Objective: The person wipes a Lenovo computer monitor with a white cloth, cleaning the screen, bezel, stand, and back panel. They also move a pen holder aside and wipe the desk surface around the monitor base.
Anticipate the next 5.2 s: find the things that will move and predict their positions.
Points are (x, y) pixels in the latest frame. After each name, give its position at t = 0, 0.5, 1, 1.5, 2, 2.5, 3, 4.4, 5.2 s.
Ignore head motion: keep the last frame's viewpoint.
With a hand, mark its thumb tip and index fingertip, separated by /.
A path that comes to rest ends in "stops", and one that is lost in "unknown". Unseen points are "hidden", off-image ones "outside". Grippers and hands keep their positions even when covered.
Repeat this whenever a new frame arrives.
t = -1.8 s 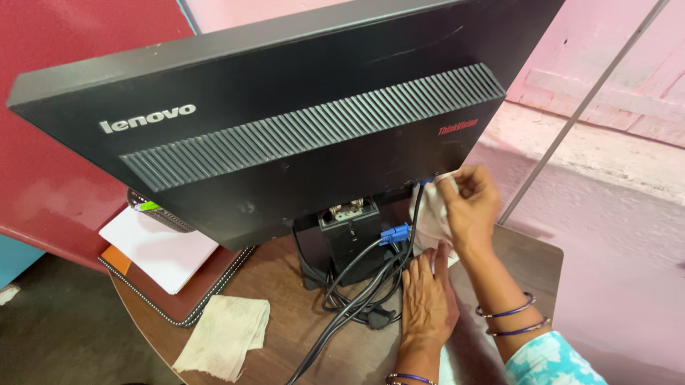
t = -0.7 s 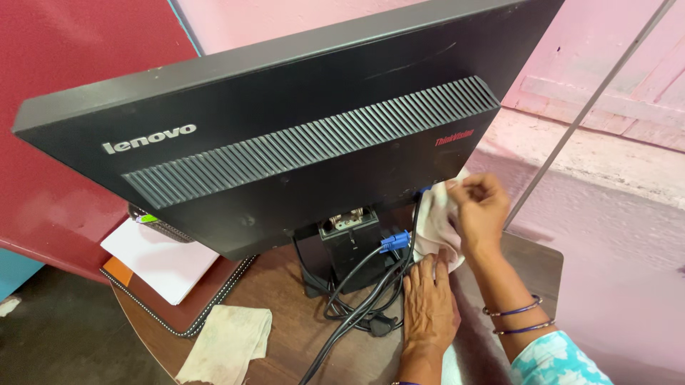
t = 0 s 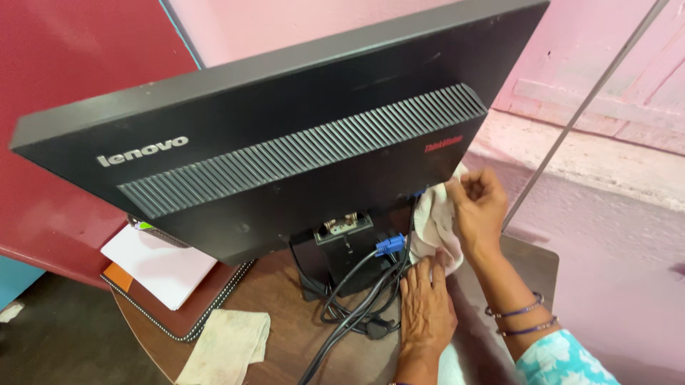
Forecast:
white cleaning cloth: (436, 225) (418, 230) (449, 236) (442, 252) (439, 252) (448, 244) (416, 232) (428, 223) (425, 219)
left hand: (444, 294)/(437, 252) (445, 295)/(439, 256) (463, 274)/(455, 248) (409, 231)/(396, 207) (408, 223)/(399, 218) (403, 210)/(399, 214) (443, 213)/(387, 202) (440, 219)/(381, 195) (435, 220)/(381, 198)
right hand: (449, 183)/(460, 187) (419, 209)/(427, 211) (461, 226)/(450, 218) (438, 215)/(429, 203) (423, 225)/(400, 210) (425, 202)/(435, 199) (442, 210)/(430, 198) (462, 192)/(454, 183) (465, 184)/(456, 173)

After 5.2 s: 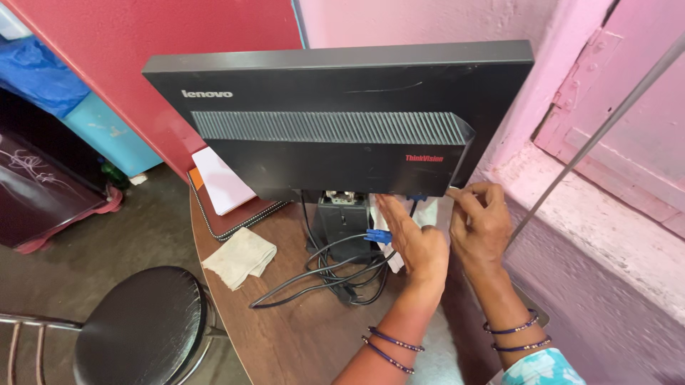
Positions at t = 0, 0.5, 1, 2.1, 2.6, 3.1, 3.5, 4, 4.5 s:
white cleaning cloth: (412, 222) (413, 228) (426, 229) (410, 236) (452, 238) (450, 225) (452, 218) (429, 246) (419, 255)
left hand: (424, 227)/(383, 190) (434, 232)/(390, 190) (420, 220)/(381, 203) (450, 199)/(411, 209) (455, 231)/(456, 234) (500, 247)/(493, 203) (518, 225)/(493, 181) (483, 244)/(456, 209) (462, 225)/(423, 213)
right hand: (460, 205)/(451, 192) (464, 204)/(455, 191) (452, 218)/(439, 202) (461, 236)/(452, 222) (492, 233)/(482, 232) (507, 219)/(462, 215) (505, 218)/(471, 210) (476, 244)/(450, 244) (463, 244)/(440, 243)

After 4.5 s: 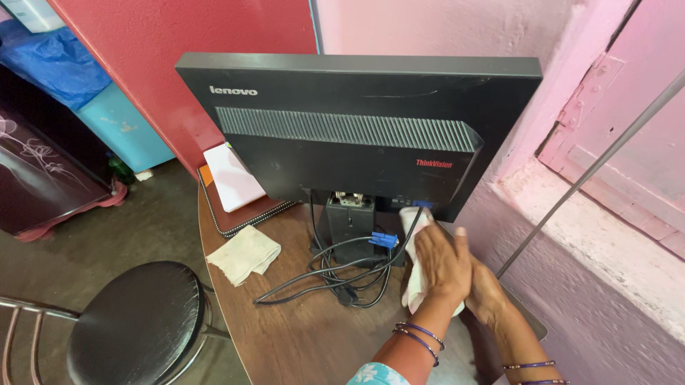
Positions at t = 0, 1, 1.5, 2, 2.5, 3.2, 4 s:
white cleaning cloth: (420, 257) (423, 289) (306, 274) (256, 261) (275, 197) (327, 215) (337, 218)
left hand: (464, 229)/(426, 216) (435, 269)/(425, 261) (300, 234)/(294, 251) (246, 220)/(243, 201) (280, 217)/(287, 188) (324, 214)/(350, 210) (310, 228)/(336, 211)
right hand: (463, 248)/(440, 247) (440, 256)/(425, 256) (369, 241)/(365, 266) (287, 245)/(296, 234) (303, 225)/(324, 219) (306, 215)/(318, 222) (303, 215)/(310, 225)

